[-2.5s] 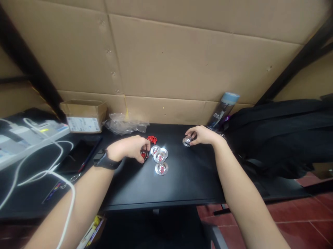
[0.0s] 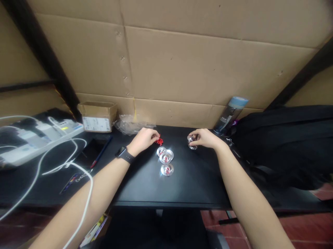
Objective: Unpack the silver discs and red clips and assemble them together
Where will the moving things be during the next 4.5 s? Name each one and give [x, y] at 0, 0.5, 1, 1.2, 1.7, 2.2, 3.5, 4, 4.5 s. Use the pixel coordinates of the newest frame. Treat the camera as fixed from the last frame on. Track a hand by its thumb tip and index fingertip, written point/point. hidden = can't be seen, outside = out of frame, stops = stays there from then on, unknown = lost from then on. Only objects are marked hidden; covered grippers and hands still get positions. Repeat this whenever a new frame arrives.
silver disc: [191, 140] [192, 144] [192, 144] [193, 145] [193, 146] hidden hidden hidden [195, 147]
silver disc: [161, 151] [161, 151] [161, 151] [162, 150] [163, 143] [169, 140] [174, 138] [171, 138] [190, 134]
red clip: [161, 152] [161, 152] [161, 152] [160, 151] [161, 143] [169, 141] [172, 136] [173, 138] [158, 138]
left hand: [158, 138]/[159, 139] [159, 140]/[161, 142] [161, 149]/[155, 152] [159, 148]/[155, 152] [161, 141]/[158, 144] [167, 138]/[166, 142] [173, 137]/[171, 142] [170, 137]/[170, 137] [159, 136]/[156, 137]
right hand: [190, 145]/[189, 138] [193, 150]/[191, 143] [193, 147]/[190, 144] [194, 149]/[190, 144] [195, 151]/[190, 143] [169, 143]/[167, 140] [169, 146]/[169, 131] [170, 145]/[168, 134] [189, 140]/[185, 132]

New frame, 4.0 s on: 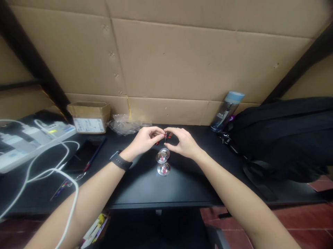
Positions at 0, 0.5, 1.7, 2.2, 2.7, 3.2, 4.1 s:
silver disc: [165, 136] [186, 131] [192, 144] stops
silver disc: [162, 156] [162, 156] [160, 157] [159, 158] [152, 160] [163, 136] [163, 136]
red clip: [168, 136] [153, 137] hidden hidden hidden hidden hidden
red clip: [162, 158] [162, 158] [161, 158] [157, 159] [152, 161] [163, 142] [166, 135]
left hand: [166, 136]/[166, 135] [155, 135]/[152, 136] [154, 133]/[154, 134] [155, 138]/[156, 140] [154, 137]/[155, 140] [159, 140]/[159, 141] [162, 137]/[164, 138]
right hand: [166, 144]/[163, 132] [186, 137]/[182, 129] [164, 159]/[158, 159] [160, 159]/[158, 159] [157, 161]/[151, 155] [164, 138]/[163, 137] [163, 143]/[161, 131]

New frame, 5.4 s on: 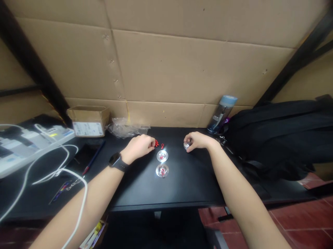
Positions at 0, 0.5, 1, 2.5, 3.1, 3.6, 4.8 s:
silver disc: [162, 156] [162, 156] [164, 156] [163, 140] [180, 132] [189, 143] hidden
silver disc: [162, 171] [162, 171] [162, 171] [162, 171] [162, 171] [162, 171] [164, 142]
red clip: [162, 158] [162, 158] [164, 156] [166, 140] [156, 145] [156, 145] hidden
red clip: [163, 172] [163, 172] [163, 172] [163, 172] [163, 172] [163, 172] [160, 139]
left hand: [152, 146]/[152, 148] [153, 145]/[162, 148] [153, 139]/[159, 140] [163, 141]/[164, 142] [153, 145]/[154, 148] [153, 147]/[153, 149] [163, 141]/[164, 141]
right hand: [188, 152]/[185, 144] [180, 147]/[176, 139] [164, 160]/[159, 157] [161, 149]/[161, 136] [176, 140]/[177, 131] [188, 149]/[187, 142] [166, 153]/[164, 140]

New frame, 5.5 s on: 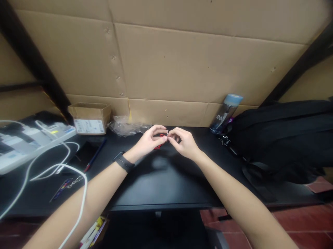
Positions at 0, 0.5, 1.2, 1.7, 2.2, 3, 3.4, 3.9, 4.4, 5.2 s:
silver disc: [167, 136] [154, 128] [155, 131] [164, 142] [168, 138] [191, 144] hidden hidden hidden hidden
red clip: [169, 137] [166, 136] [161, 145] hidden hidden hidden hidden hidden hidden hidden
left hand: [168, 138]/[166, 131] [160, 133]/[157, 124] [161, 139]/[158, 124] [166, 149]/[170, 132] [162, 143]/[170, 130] [161, 139]/[164, 129] [161, 139]/[165, 130] [162, 141]/[166, 133] [163, 142]/[167, 134] [163, 143]/[168, 136]
right hand: [169, 138]/[168, 139] [171, 138]/[169, 138] [171, 140]/[167, 139] [164, 147]/[164, 139] [163, 143]/[165, 134] [194, 149]/[188, 141] [193, 152]/[184, 143] [193, 151]/[186, 145] [192, 152]/[186, 146] [190, 153]/[187, 145]

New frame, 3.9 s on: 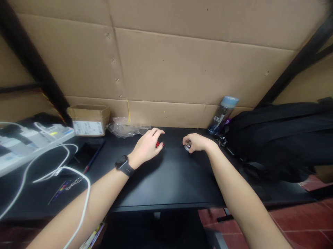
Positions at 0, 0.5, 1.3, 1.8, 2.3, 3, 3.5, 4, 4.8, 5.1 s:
stack of silver discs: [188, 145] [187, 146] [186, 145] [184, 146] [173, 154] [167, 149] [161, 142] [162, 139] [165, 138] [166, 136]
left hand: [161, 142]/[165, 134] [162, 143]/[165, 135] [162, 144]/[167, 137] [168, 150]/[170, 143] [178, 150]/[177, 149] [169, 144]/[170, 145] [160, 136]/[162, 136] unknown
right hand: [191, 152]/[184, 146] [190, 153]/[185, 147] [189, 154]/[185, 146] [187, 154]/[182, 144] [177, 162]/[168, 151] [173, 134]/[172, 135] [165, 139]/[161, 142] [165, 140]/[163, 138] [168, 139]/[166, 136] [173, 135]/[168, 133]

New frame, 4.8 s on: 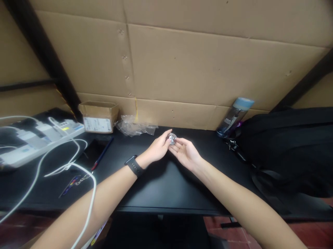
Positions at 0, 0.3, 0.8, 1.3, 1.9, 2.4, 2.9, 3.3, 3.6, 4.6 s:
stack of silver discs: [172, 139] [174, 137] [179, 139] [182, 140] [190, 138] stops
left hand: [172, 141]/[173, 130] [170, 135]/[171, 127] [170, 134]/[173, 131] [174, 143]/[176, 138] [174, 144]/[177, 140] [174, 146]/[177, 141] [174, 147]/[178, 143] [174, 147]/[179, 143] [174, 147]/[179, 144] [172, 144]/[176, 141]
right hand: [176, 140]/[174, 137] [181, 136]/[176, 134] [182, 136]/[182, 134] [184, 134]/[184, 136] [193, 133]/[194, 133] [192, 135]/[193, 132] [195, 133]/[194, 131] [196, 133]/[196, 130] [197, 131]/[197, 130] [200, 130]/[198, 129]

